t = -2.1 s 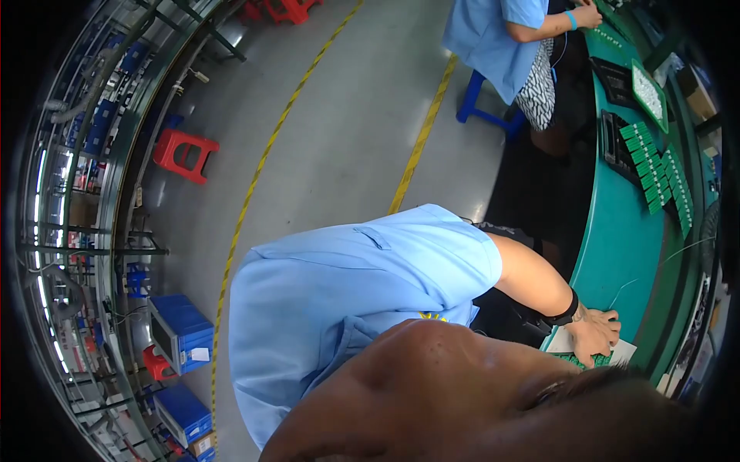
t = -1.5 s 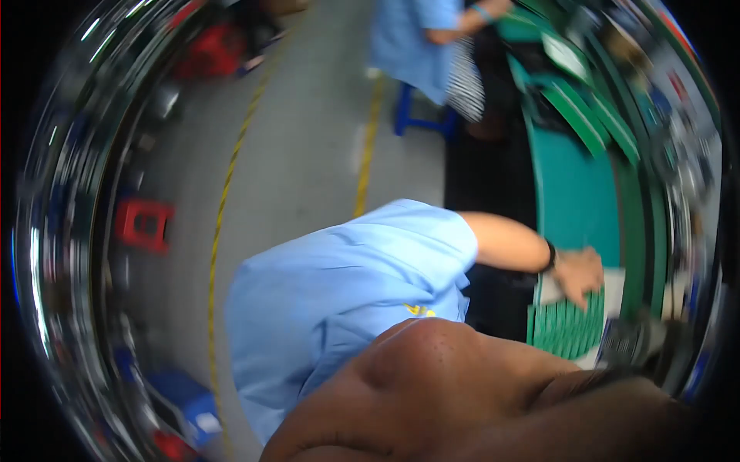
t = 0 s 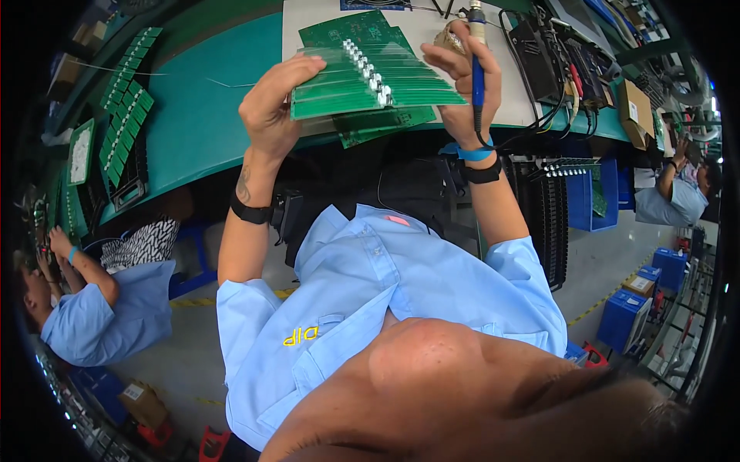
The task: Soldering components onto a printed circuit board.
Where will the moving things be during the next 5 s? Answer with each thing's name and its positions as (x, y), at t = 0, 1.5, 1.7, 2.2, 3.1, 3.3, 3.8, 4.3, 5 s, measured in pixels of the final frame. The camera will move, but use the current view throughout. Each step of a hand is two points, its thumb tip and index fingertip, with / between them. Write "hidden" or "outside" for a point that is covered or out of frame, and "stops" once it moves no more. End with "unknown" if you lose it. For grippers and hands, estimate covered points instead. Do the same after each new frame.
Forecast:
green circuit board panel with white connectors: (370, 79) (373, 81) (371, 81) (363, 92) (328, 106) (323, 108) (326, 110) (305, 104) (347, 79)
blue soldering iron: (478, 58) (473, 65) (471, 65) (465, 68) (430, 79) (427, 79) (428, 83) (493, 63) (477, 48)
left hand: (315, 79)/(320, 66) (331, 97)/(344, 86) (331, 97)/(341, 86) (313, 108)/(320, 96) (290, 128)/(279, 118) (287, 128)/(277, 118) (288, 130)/(286, 111) (274, 119)/(271, 102) (295, 113)/(299, 92)
right hand: (420, 83)/(470, 38) (423, 89)/(463, 49) (423, 88)/(461, 47) (413, 91)/(451, 48) (380, 110)/(410, 57) (377, 111)/(406, 57) (379, 117)/(407, 64) (511, 71)/(502, 52) (472, 91)/(439, 84)

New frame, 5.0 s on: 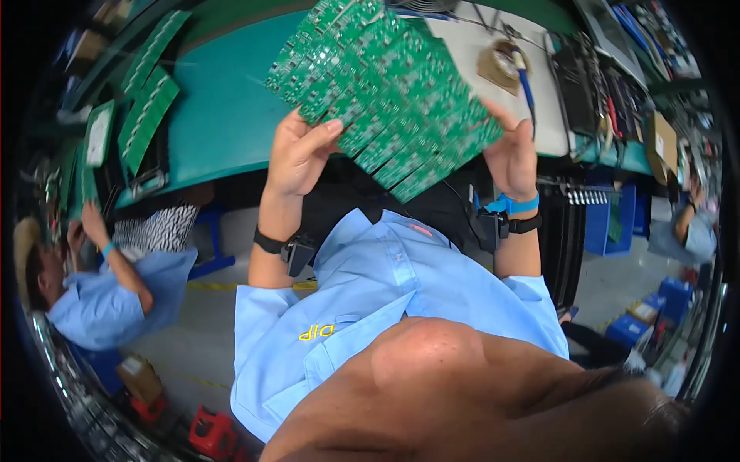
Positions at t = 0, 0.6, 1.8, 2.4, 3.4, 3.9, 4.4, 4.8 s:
green circuit board panel with white connectors: (384, 95) (629, 246) (586, 188) stops
green circuit board panel with white connectors: (148, 118) (148, 118) (148, 118) (148, 118) (137, 125) (136, 167) (253, 189) (351, 130)
large green backing board: (437, 49) (437, 49) (437, 49) (437, 49) (391, 80) (386, 81) (398, 67) (406, 81)
left hand: (327, 126)/(331, 102) (331, 96)/(321, 73) (326, 101)/(320, 84) (313, 110)/(300, 93) (151, 110)/(156, 105) (162, 184)/(169, 172) (250, 245)/(258, 230) (339, 170)/(355, 165)
right hand: (508, 118)/(476, 105) (609, 260)/(605, 259) (570, 192)/(576, 199) (532, 169)/(540, 151) (453, 106)/(448, 90) (384, 160)/(384, 104) (408, 144)/(401, 104) (432, 134)/(428, 95)

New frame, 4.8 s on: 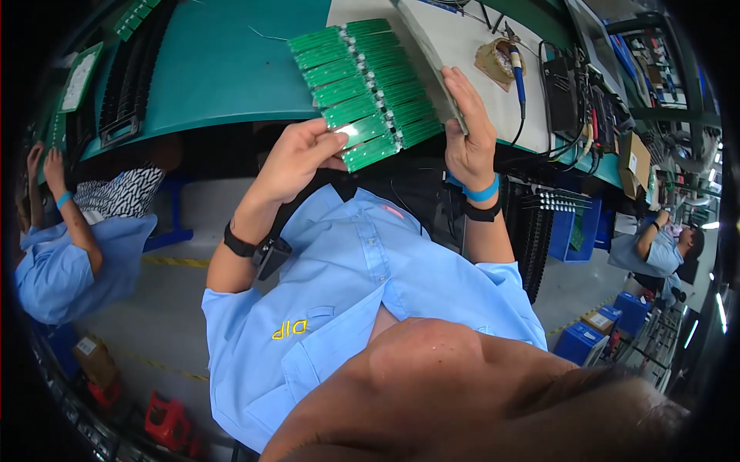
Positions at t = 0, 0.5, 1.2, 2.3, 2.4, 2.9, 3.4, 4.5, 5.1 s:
green circuit board panel with white connectors: (368, 92) (361, 91) (350, 113) (375, 76) (421, 52) (444, 63) (429, 74) (420, 68) (420, 68)
large green backing board: (430, 60) (395, 68) (383, 83) (391, 57) (428, 42) (427, 133) (426, 123) (431, 109) (431, 109)
blue soldering iron: (517, 69) (517, 69) (517, 69) (517, 69) (517, 69) (517, 69) (517, 69) (520, 87) (492, 109)
thin solder wire: (264, 35) (264, 35) (264, 35) (264, 35) (264, 35) (264, 35) (264, 35) (235, 4) (310, 92)
left hand: (342, 133)/(356, 132) (366, 115)/(379, 120) (357, 118)/(377, 117) (318, 35)/(401, 23) (326, 18)/outside (455, 88)/(434, 33) (423, 95)/(413, 49) (264, 40)/(269, 35) (394, 153)/(393, 149)
right hand: (438, 115)/(445, 78) (409, 145)/(409, 101) (398, 145)/(388, 114) (430, 112)/(423, 78) (441, 104)/(448, 71) (471, 109)/(469, 91) (435, 125)/(420, 112) (529, 105)/(514, 86) (458, 146)/(478, 120)

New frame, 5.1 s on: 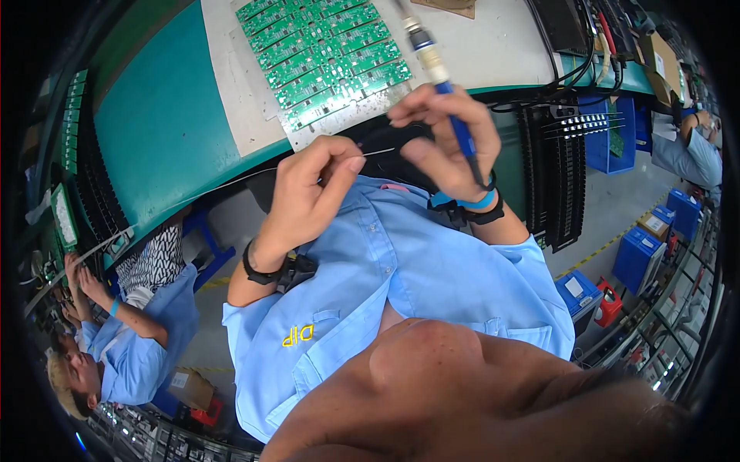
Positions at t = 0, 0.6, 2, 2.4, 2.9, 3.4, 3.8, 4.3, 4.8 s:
blue soldering iron: (442, 87) (467, 104) (446, 142) (444, 143) (442, 142) (439, 143) (442, 145) stops
thin solder wire: (214, 188) (146, 165) (180, 130) (177, 124) (179, 122) (180, 115) (181, 114) (179, 117) (176, 119)
left hand: (356, 162)/(354, 157) (321, 120)/(319, 114) (324, 116)/(316, 114) (329, 116)/(346, 95) (331, 117)/(340, 100) (334, 113)/(330, 109) (337, 116)/(340, 103) stops
right hand: (423, 136)/(437, 94) (447, 143)/(459, 102) (439, 158)/(449, 139) stops

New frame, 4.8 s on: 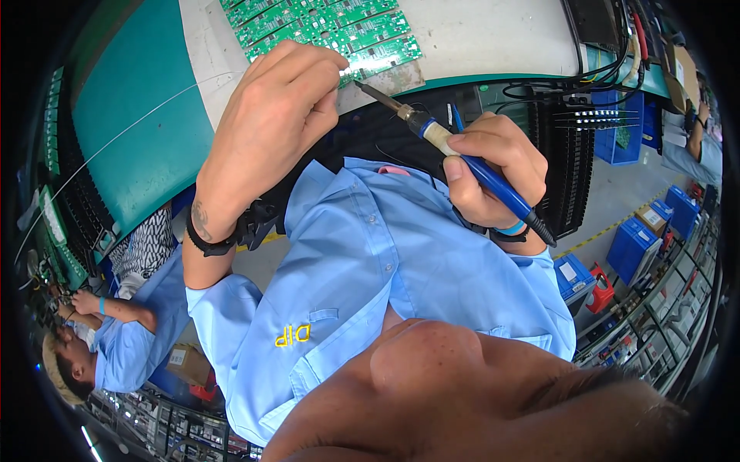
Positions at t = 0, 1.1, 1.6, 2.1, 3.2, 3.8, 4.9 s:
blue soldering iron: (457, 154) (449, 70) (467, 132) (449, 130) (446, 133) (446, 134) (464, 127)
thin solder wire: (133, 125) (140, 214) (129, 181) (129, 138) (133, 142) (135, 147) (132, 148)
left hand: (326, 98)/(323, 88) (263, 82)/(259, 79) (299, 81)/(294, 73) (311, 79)/(305, 75) (322, 79)/(321, 70) (318, 78)/(314, 70) (321, 75)/(310, 64)
right hand: (443, 156)/(455, 137) (432, 76)/(441, 46) (456, 130)/(466, 112) (440, 127)/(453, 113) (436, 133)/(450, 121) (438, 136)/(452, 123) (458, 130)/(472, 113)

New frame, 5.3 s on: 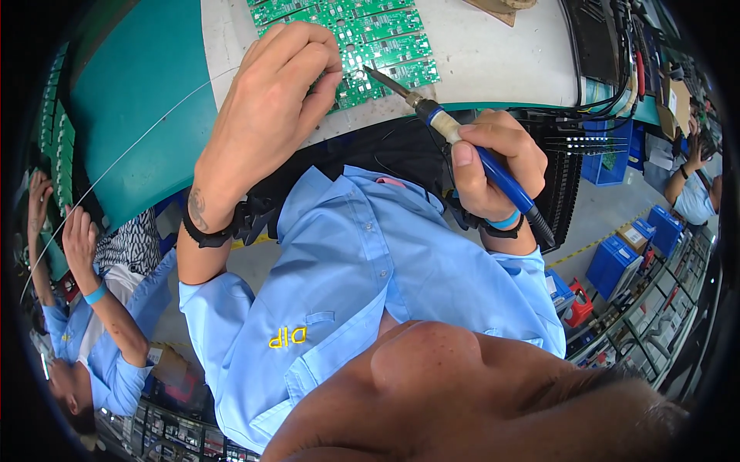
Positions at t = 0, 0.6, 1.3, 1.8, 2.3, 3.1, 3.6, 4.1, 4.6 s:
blue soldering iron: (459, 141) (454, 137) (461, 144) (524, 108) (452, 143) (461, 146) (553, 86) (485, 141) (469, 151)
thin solder wire: (139, 141) (143, 141) (144, 143) (138, 132) (140, 128) (141, 122) (141, 114) (142, 106) (141, 97)
left hand: (332, 78)/(326, 69) (340, 74)/(335, 67) (338, 73)/(336, 62) (334, 74)/(323, 65) (333, 78)/(332, 72) (338, 78)/(333, 72) (287, 69)/(278, 66) (328, 71)/(324, 66) (338, 92)/(336, 86)
right hand: (454, 141)/(467, 126) (447, 139)/(463, 127) (458, 145)/(474, 131) (508, 96)/(516, 83) (439, 143)/(450, 126) (451, 143)/(462, 126) (525, 74)/(537, 58) (483, 134)/(493, 115) (461, 145)/(474, 136)

